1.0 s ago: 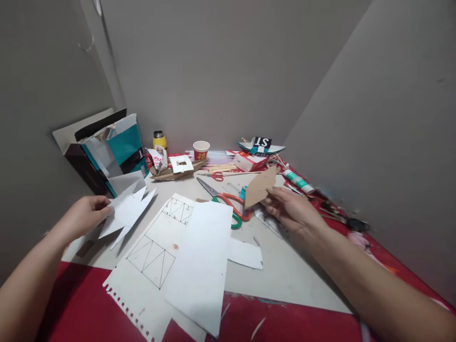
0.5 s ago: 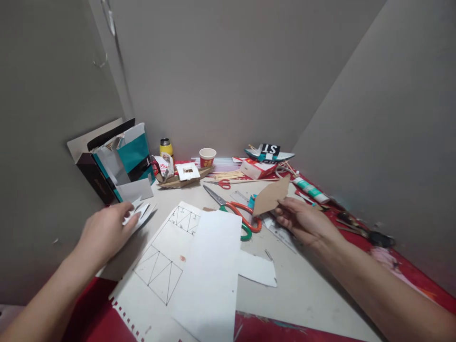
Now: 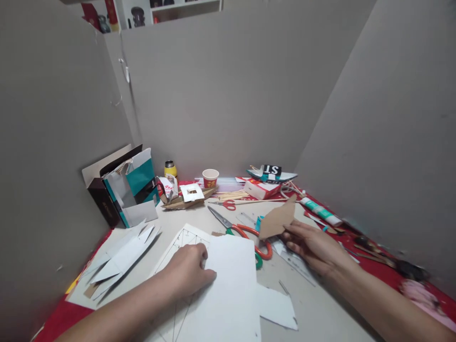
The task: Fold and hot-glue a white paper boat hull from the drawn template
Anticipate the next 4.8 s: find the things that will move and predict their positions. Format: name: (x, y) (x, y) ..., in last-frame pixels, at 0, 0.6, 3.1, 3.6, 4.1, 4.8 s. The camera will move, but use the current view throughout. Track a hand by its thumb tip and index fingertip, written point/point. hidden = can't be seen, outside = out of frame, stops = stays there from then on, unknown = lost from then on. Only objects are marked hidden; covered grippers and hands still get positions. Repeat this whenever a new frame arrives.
leaf-shaped brown cardboard piece: (277, 219) (278, 218) (267, 215) stops
blank white card sheet: (232, 290) (236, 301) (254, 318) (254, 318) (254, 318) (243, 318)
red and black pencil: hidden hidden (295, 243) (295, 243) (288, 238) (280, 232)
scissors with green and orange handles: (241, 234) (241, 234) (249, 227) (245, 232) (244, 235) (241, 235)
left hand: (211, 273)/(208, 265) (220, 282)/(212, 273) unknown
right hand: (282, 226)/(282, 220) (284, 226)/(287, 219) (252, 275)/(238, 245) (253, 281)/(240, 266) (267, 244)/(258, 241) (289, 242)/(283, 242)

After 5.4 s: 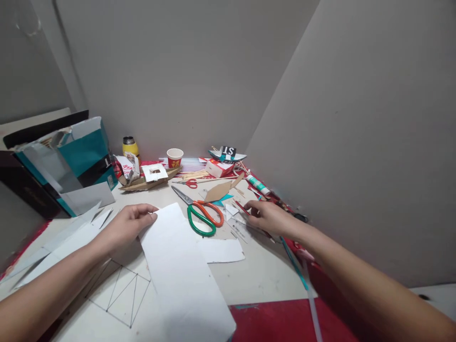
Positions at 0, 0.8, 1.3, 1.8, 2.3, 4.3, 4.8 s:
white and teal paper boat hull: (64, 242) (64, 242) (64, 242) (76, 246) (143, 246) (173, 269) (173, 277)
blank white card sheet: (184, 271) (198, 280) stops
red and black pencil: (244, 210) (241, 218) (200, 235) (177, 216) (182, 210) (175, 230) (172, 235)
right hand: (250, 216)/(242, 212) (212, 222)/(209, 230) (180, 227)/(172, 234) (159, 214)/(161, 222) (164, 207)/(164, 211) (167, 229)/(165, 232) (168, 238)/(161, 234)

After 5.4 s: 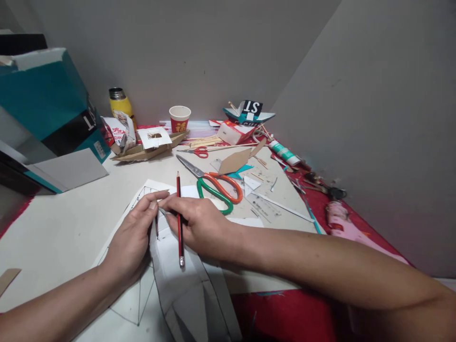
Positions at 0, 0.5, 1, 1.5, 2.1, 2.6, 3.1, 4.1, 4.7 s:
white and teal paper boat hull: (180, 274) (179, 274) (179, 277) (167, 257) (153, 257) (127, 219) (130, 215) (138, 224) (133, 217)
red and black pencil: (180, 219) (179, 222) (176, 225) (194, 218) (193, 226) (185, 253) (181, 242) (186, 228) (186, 221)
left hand: (163, 199)/(170, 191) (163, 200)/(171, 191) (166, 202)/(171, 193) (145, 185)/(147, 175) (129, 178)/(133, 168) (75, 157)/(77, 147) (83, 165)/(86, 154) (84, 170)/(92, 155) (82, 167)/(90, 154)
right hand: (167, 217)/(159, 214) (169, 219)/(162, 218) (167, 221)/(161, 222) (175, 214)/(167, 209) (166, 222)/(159, 216) (163, 264)/(156, 217) (162, 242)/(154, 227) (168, 229)/(176, 233) (163, 223)/(168, 221)

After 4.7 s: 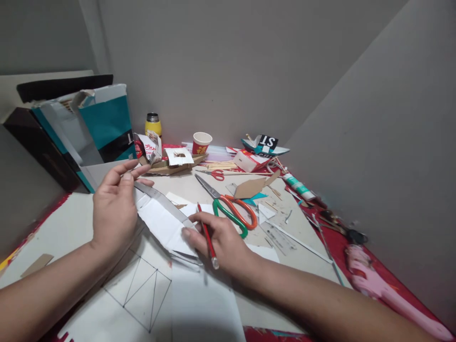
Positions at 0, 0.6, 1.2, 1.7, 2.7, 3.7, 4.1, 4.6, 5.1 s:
white and teal paper boat hull: (164, 222) (159, 211) (157, 211) (160, 215) (167, 231) (180, 206) (190, 213) (186, 210) (184, 210)
red and black pencil: (207, 236) (212, 253) (215, 257) (212, 243) (217, 252) (246, 214) (234, 219) (223, 219) (220, 219)
left hand: (134, 173)/(141, 164) (118, 163)/(122, 156) (119, 166)/(123, 158) (135, 184)/(133, 176) (148, 198)/(145, 189) (162, 184)/(159, 171) (186, 214)/(187, 212) (185, 215)/(187, 207) (185, 221)/(191, 211)
right hand: (186, 233)/(190, 233) (188, 243)/(185, 216) (193, 243)/(188, 219) (190, 236)/(183, 216) (190, 256)/(186, 247) (206, 204)/(209, 211) (201, 221)/(197, 201) (196, 218)/(195, 192) (194, 226)/(192, 201)

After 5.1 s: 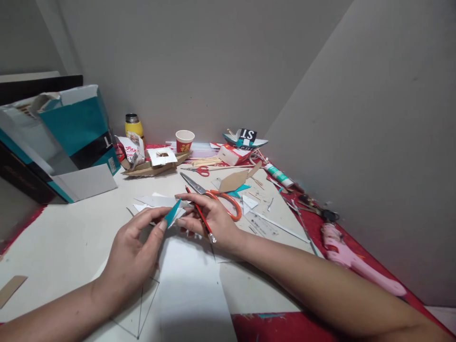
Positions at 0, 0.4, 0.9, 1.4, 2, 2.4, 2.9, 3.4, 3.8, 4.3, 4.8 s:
white and teal paper boat hull: (165, 211) (167, 210) (147, 216) (177, 277) (173, 272) (174, 276) (177, 279) (180, 286) (180, 291) (182, 290) (182, 276)
red and black pencil: (201, 216) (204, 213) (201, 220) (204, 228) (205, 229) (205, 232) (206, 240) (202, 248) (198, 251) (197, 250) (202, 231)
left hand: (167, 222)/(173, 212) (170, 224)/(174, 218) (175, 233)/(182, 228) (178, 229)/(186, 222) (168, 219)/(182, 214) (173, 222)/(180, 209) (174, 220)/(185, 210) (174, 224)/(185, 215) (175, 226)/(185, 216) (174, 227)/(184, 219) (175, 221)/(180, 206)
right hand: (175, 227)/(174, 201) (175, 222)/(175, 202) (176, 222)/(174, 206) (193, 224)/(172, 203) (182, 221)/(189, 236) (181, 224)/(190, 239) (182, 228)/(186, 242) (183, 240)/(192, 248) (181, 243)/(188, 248) (181, 245)/(178, 247) (186, 236)/(180, 235)

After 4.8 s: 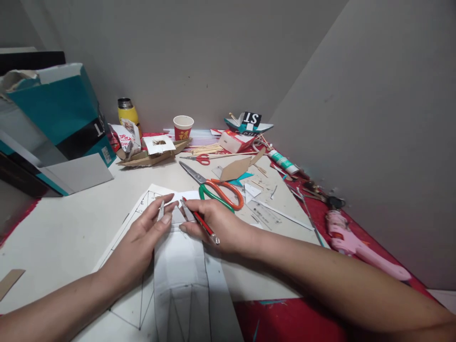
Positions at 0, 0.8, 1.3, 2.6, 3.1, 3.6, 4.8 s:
white and teal paper boat hull: (180, 268) (180, 270) (180, 271) (180, 268) (178, 268) (177, 271) (176, 279)
red and black pencil: (202, 221) (199, 233) (199, 230) (203, 224) (200, 224) (202, 224) (201, 236)
left hand: (172, 212)/(178, 197) (173, 234)/(187, 229) (175, 233)/(185, 225) (171, 231)/(183, 228) (172, 226)/(185, 221) (169, 211)/(183, 200) (175, 214)/(182, 202)
right hand: (184, 228)/(178, 226) (184, 232)/(188, 236) (185, 234)/(183, 231) (183, 228)/(180, 228) (182, 229)/(182, 229) (182, 218)/(181, 227) (180, 225)/(182, 238)

